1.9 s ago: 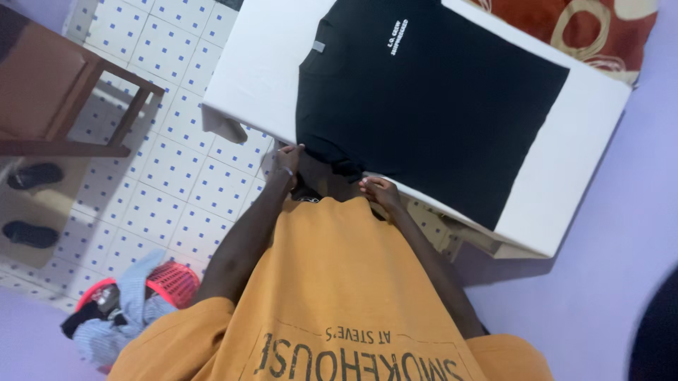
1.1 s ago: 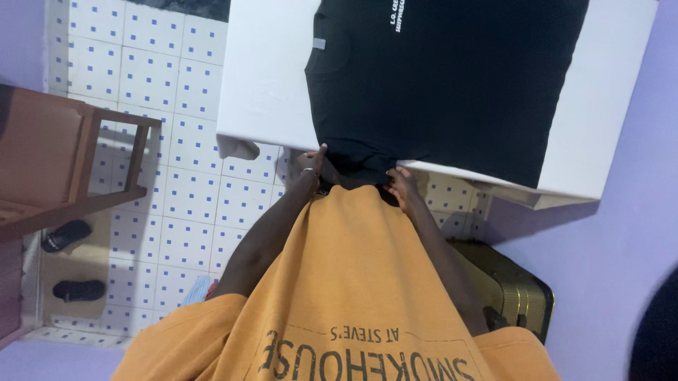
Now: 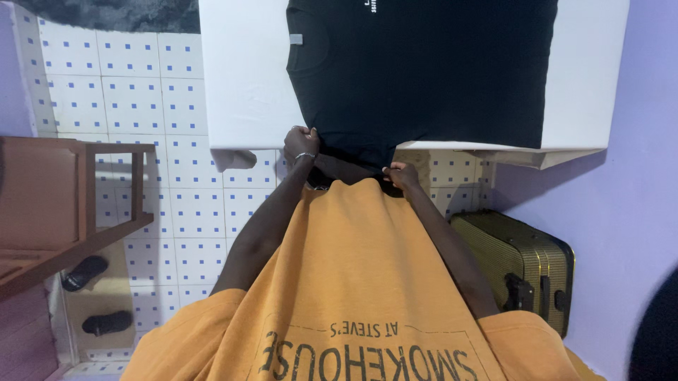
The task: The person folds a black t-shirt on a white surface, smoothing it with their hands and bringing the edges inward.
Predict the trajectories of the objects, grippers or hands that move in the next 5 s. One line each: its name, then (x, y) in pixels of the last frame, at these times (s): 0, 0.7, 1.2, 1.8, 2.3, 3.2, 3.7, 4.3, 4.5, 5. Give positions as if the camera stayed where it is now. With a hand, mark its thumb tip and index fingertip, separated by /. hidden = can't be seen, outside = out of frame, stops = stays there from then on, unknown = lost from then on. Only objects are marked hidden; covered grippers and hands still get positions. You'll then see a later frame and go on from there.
black t-shirt with white lettering: (415, 55) (417, 55) (424, 61) (433, 60) (439, 49) (445, 46) stops
left hand: (313, 129)/(307, 134) (312, 132)/(305, 136) (319, 137)/(335, 127) (324, 141)/(341, 131) (330, 137)/(333, 129) (338, 127)/(333, 131) stops
right hand: (384, 169)/(387, 167) (385, 157)/(383, 157) (366, 157)/(362, 154) (354, 163)/(357, 164) (374, 130)/(370, 136) (407, 117)/(411, 112) (412, 131)/(411, 122) (369, 95)/(376, 93) (364, 89)/(371, 89) (361, 90)/(367, 90)

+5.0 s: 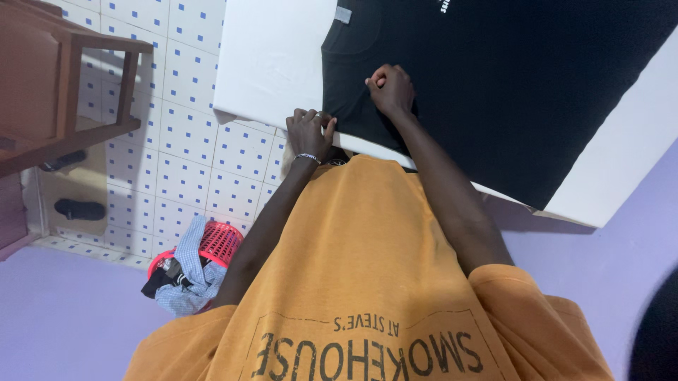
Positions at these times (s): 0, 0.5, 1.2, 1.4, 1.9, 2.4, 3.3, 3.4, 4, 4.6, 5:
black t-shirt with white lettering: (475, 70) (472, 72) (455, 78) (450, 78) (446, 81) (444, 83) (439, 84) stops
left hand: (334, 119)/(328, 121) (332, 118)/(326, 122) (359, 99)/(360, 88) (365, 92)/(370, 82) (362, 92)/(361, 84) (363, 85)/(358, 82) (366, 129)/(375, 103) (364, 126)/(372, 98) (351, 116)/(353, 83) (392, 107)/(395, 78) (393, 91)/(393, 60)
right hand: (369, 82)/(376, 84) (370, 75)/(379, 75) (405, 134)/(413, 129) (406, 135)/(414, 131) (411, 136)/(416, 133) (411, 133)/(420, 125) (367, 138)/(375, 119) (362, 141)/(375, 117) (378, 149)/(402, 128) (388, 109)/(399, 88) (399, 92)/(418, 74)

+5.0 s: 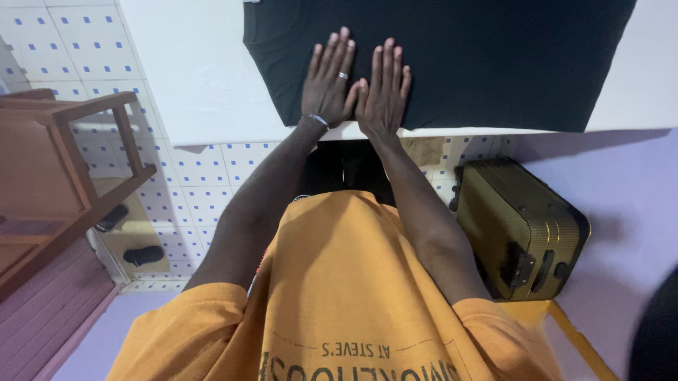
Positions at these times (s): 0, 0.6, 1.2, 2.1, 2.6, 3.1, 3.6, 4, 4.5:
black t-shirt with white lettering: (424, 32) (424, 32) (424, 32) (424, 32) (424, 32) (424, 32) (424, 32) (448, 6) (458, 24)
left hand: (357, 80)/(346, 42) (332, 69)/(318, 26) (363, 75)/(357, 38) (328, 68)/(306, 30) (325, 59)/(302, 19) outside outside stops
right hand: (364, 79)/(383, 49) (377, 70)/(405, 41) (365, 66)/(372, 30) (361, 69)/(373, 28) (367, 51)/(370, 24) outside outside outside outside

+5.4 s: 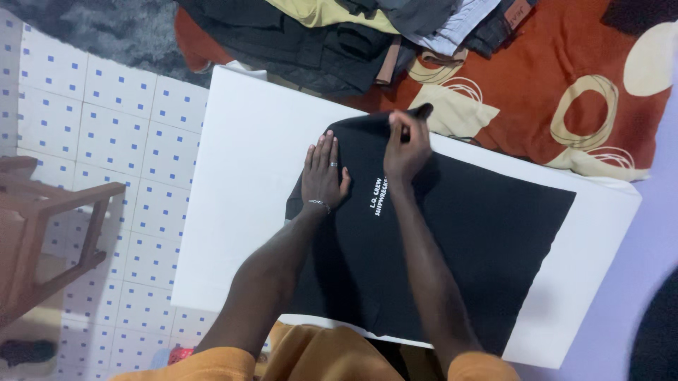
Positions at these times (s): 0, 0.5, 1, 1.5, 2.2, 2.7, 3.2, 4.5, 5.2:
black t-shirt with white lettering: (415, 250) (415, 244) (411, 241) (412, 236) (415, 235) (415, 235) (415, 236) (418, 239) (419, 247)
left hand: (344, 171)/(331, 138) (345, 170)/(333, 139) (339, 171)/(334, 143) (328, 130)/(331, 133) (337, 124)/(334, 126) (337, 124)/(335, 125) (339, 129)/(334, 125) (339, 152)/(328, 124) (341, 181)/(313, 148)
right hand: (393, 119)/(395, 116) (367, 187)/(370, 184) (348, 187)/(360, 179) (349, 187)/(358, 182) (421, 171)/(422, 172) (425, 143)/(421, 145) (426, 147)/(424, 153) (424, 149)/(421, 156) (407, 181)/(425, 156)

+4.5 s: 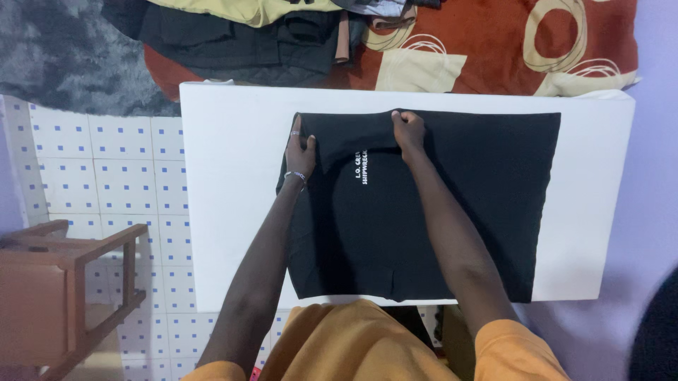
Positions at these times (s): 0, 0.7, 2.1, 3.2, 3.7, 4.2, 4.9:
left hand: (312, 139)/(295, 115) (321, 165)/(285, 140) (342, 158)/(326, 129) (356, 199)/(360, 188) (340, 159)/(326, 131) (331, 160)/(304, 130) (353, 192)/(348, 162)
right hand: (394, 114)/(394, 123) (385, 149)/(396, 121) (359, 165)/(374, 135) (341, 167)/(346, 137) (333, 168)/(342, 138) (371, 156)/(389, 126) (363, 183)/(373, 154)

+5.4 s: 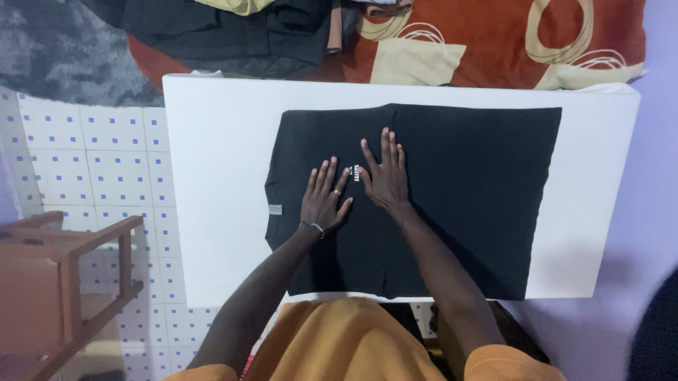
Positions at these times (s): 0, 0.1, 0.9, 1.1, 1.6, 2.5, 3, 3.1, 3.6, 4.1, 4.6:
black t-shirt with white lettering: (403, 199) (403, 199) (403, 199) (403, 199) (403, 199) (403, 199) (352, 164) (351, 166) (351, 166) (356, 177) (366, 174)
left hand: (351, 199)/(346, 167) (350, 202)/(343, 171) (351, 276)/(348, 248) (350, 281)/(343, 253) (321, 284)/(307, 258) (378, 288)/(365, 262) (388, 293)/(390, 269) (398, 300)/(404, 280) (405, 290)/(410, 283) (409, 275)/(413, 265) (402, 261)/(407, 249)
right hand: (359, 169)/(365, 140) (358, 170)/(364, 142) (350, 273)/(354, 247) (357, 281)/(361, 256) (370, 294)/(373, 268) (421, 317)/(421, 296) (480, 309)/(489, 305) (478, 307)/(490, 304) (476, 305)/(492, 297) (428, 298)/(433, 281) (406, 274)/(408, 260)

